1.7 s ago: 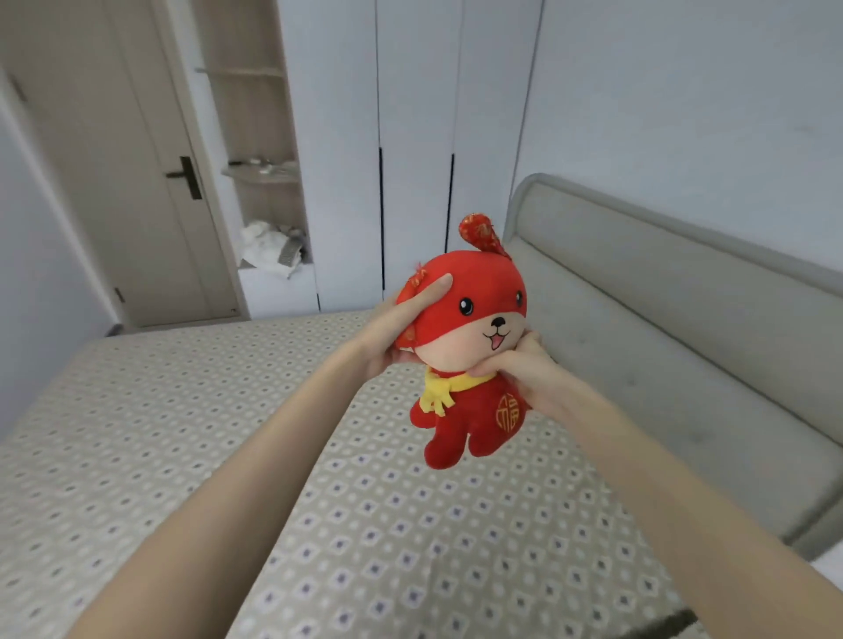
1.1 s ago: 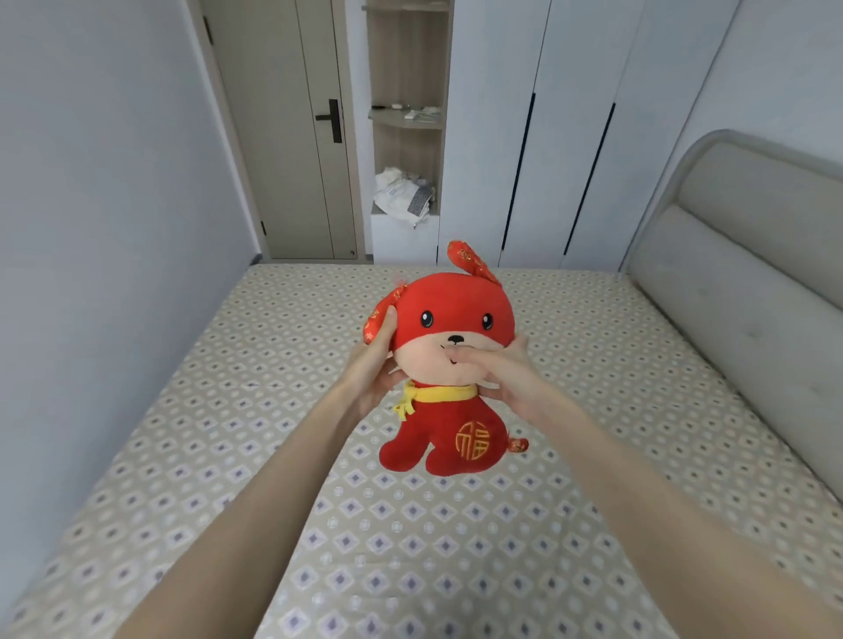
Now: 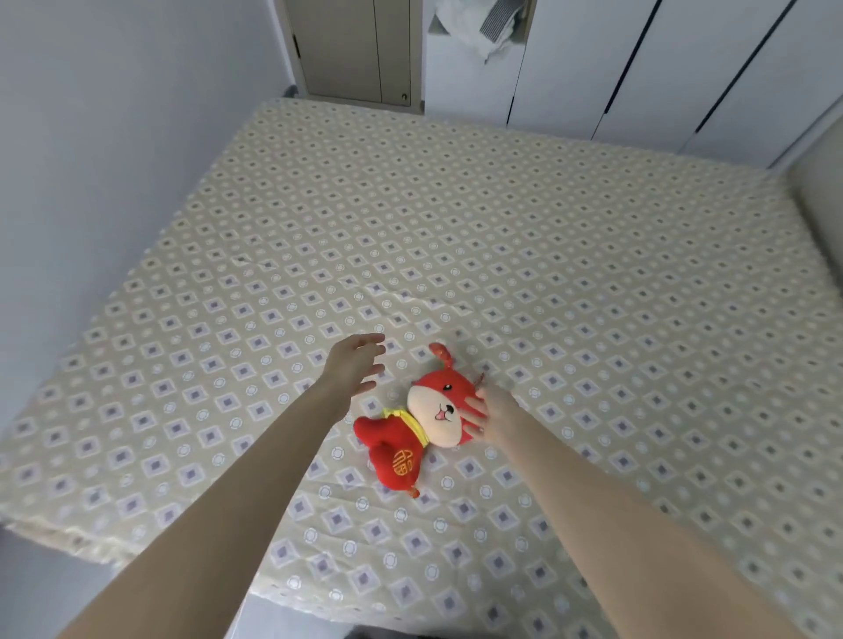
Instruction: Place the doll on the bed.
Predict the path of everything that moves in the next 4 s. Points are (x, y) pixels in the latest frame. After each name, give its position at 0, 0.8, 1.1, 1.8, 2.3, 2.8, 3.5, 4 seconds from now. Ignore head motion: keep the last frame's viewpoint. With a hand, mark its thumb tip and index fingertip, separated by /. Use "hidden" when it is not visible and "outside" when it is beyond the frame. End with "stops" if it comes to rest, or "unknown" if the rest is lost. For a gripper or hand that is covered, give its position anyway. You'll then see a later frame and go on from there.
small red plush dog with yellow scarf: (419, 424) (452, 398) stops
left hand: (381, 350)/(388, 339) (553, 486)/(587, 461) outside unknown
right hand: (480, 396)/(472, 393) (702, 597)/(697, 566) outside unknown

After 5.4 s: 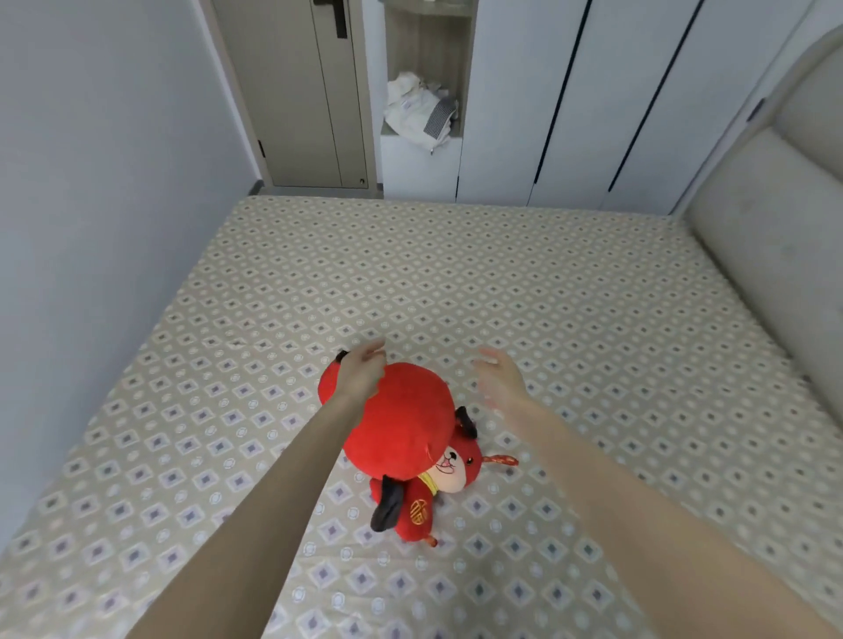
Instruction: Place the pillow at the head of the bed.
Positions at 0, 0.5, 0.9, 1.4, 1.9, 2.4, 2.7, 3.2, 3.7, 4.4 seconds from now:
crumpled beige patterned sheet: outside outside outside outside outside outside outside hidden hidden (525, 194)
left hand: (382, 362)/(388, 342) (727, 472)/(720, 438) outside outside outside outside outside outside outside (502, 144)/(384, 39)
right hand: (476, 366)/(477, 350) outside/(837, 493) outside unknown

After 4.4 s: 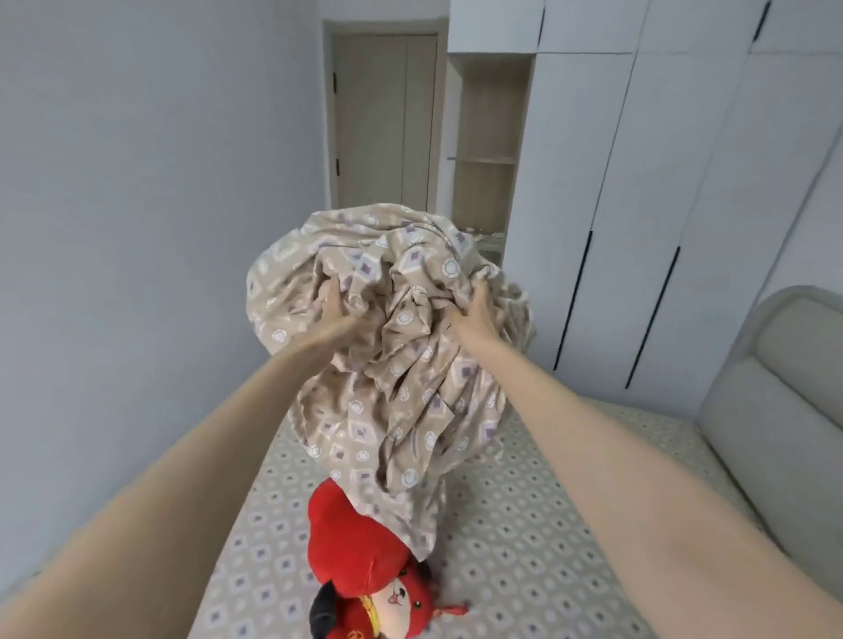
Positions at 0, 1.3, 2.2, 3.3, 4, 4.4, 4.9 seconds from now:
crumpled beige patterned sheet: (393, 349) (384, 452) stops
left hand: (378, 328)/(350, 288) outside/(681, 637) unknown
right hand: (449, 305)/(470, 275) outside unknown

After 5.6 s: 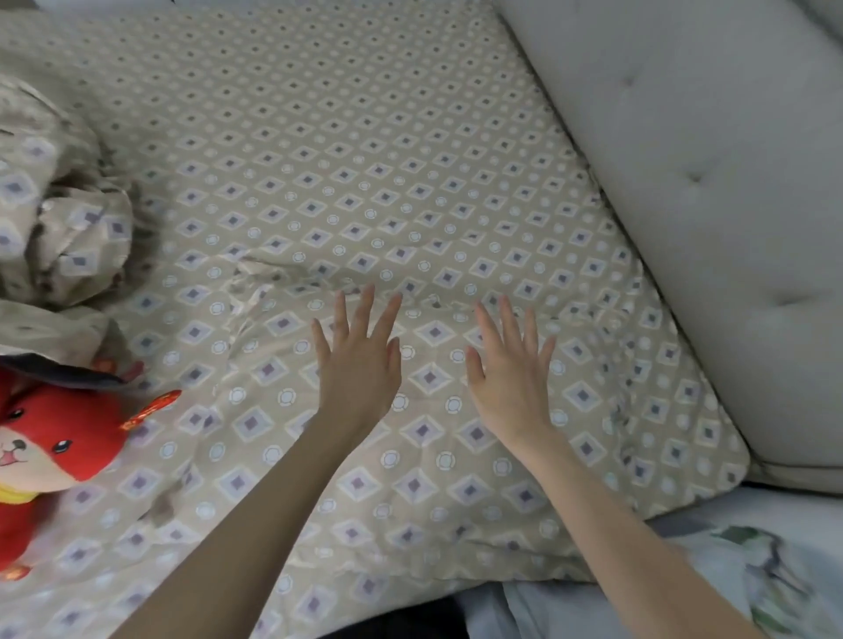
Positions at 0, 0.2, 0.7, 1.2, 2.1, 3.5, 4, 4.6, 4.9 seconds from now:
beige diamond-patterned pillow: (421, 422) (421, 422) (421, 422) (421, 422) (416, 423) outside (425, 56) (468, 113) (480, 51)
left hand: (394, 335)/(392, 287) (394, 341)/(389, 303) (353, 386)/(345, 351) (296, 364)/(283, 330) (310, 458)/(276, 418) unknown
right hand: (470, 345)/(476, 297) (457, 361)/(463, 322) (455, 399)/(465, 364) (456, 354)/(458, 328) (368, 368)/(401, 345) unknown

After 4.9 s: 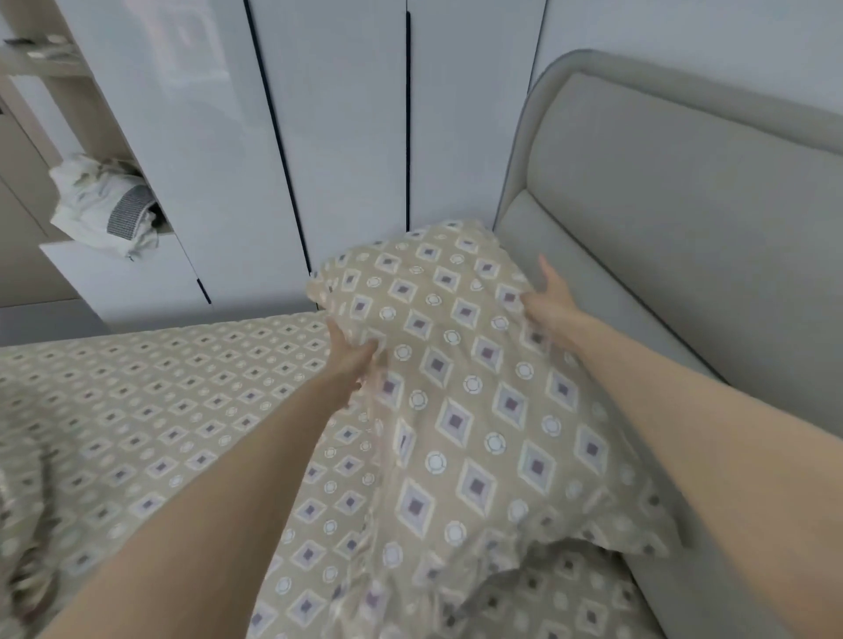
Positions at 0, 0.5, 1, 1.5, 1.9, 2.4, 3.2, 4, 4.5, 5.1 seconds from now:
beige diamond-patterned pillow: (468, 402) (440, 439) stops
left hand: (380, 340)/(337, 317) (381, 412)/(368, 389) (364, 440)/(369, 405) unknown
right hand: (522, 296)/(541, 255) (510, 423)/(506, 399) (509, 455)/(494, 431) unknown

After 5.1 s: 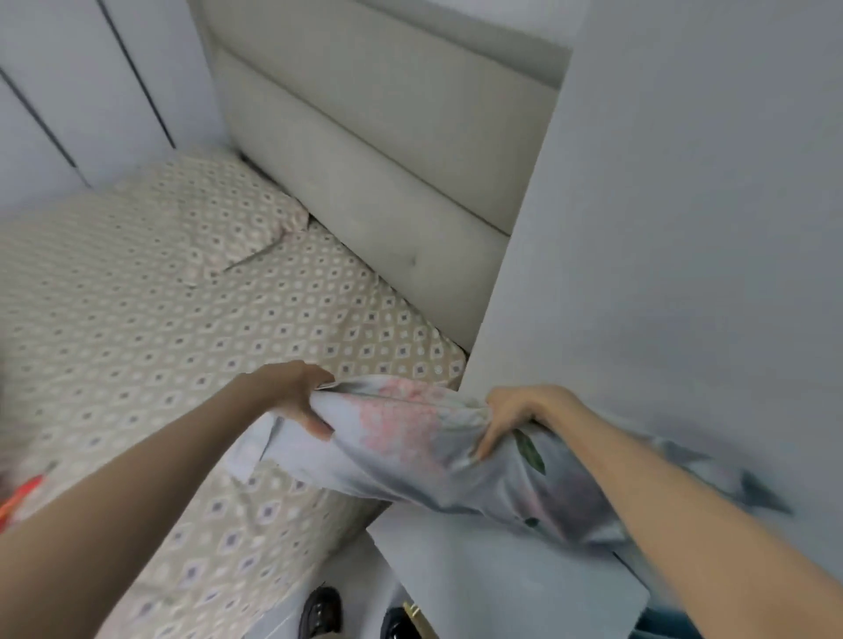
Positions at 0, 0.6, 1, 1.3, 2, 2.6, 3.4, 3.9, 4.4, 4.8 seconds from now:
light blue floral pillow: (454, 455) (248, 385) (196, 360) (167, 388) (175, 396) (208, 393) (208, 393) (221, 401) (221, 406) (185, 387)
left hand: (328, 434)/(328, 387) outside outside outside (0, 355)/(13, 322) (155, 363)/(151, 347) (176, 377)/(161, 361) (155, 397)/(150, 355) (148, 396)/(140, 372) (104, 383)/(99, 367)
right hand: (473, 463)/(478, 438) (188, 352)/(201, 320) (78, 325)/(90, 295) (76, 345)/(122, 334) (153, 313)/(148, 299) (198, 337)/(189, 315) (239, 359)/(235, 348) (269, 369)/(255, 331) (260, 366)/(258, 344) (246, 362)/(253, 346)

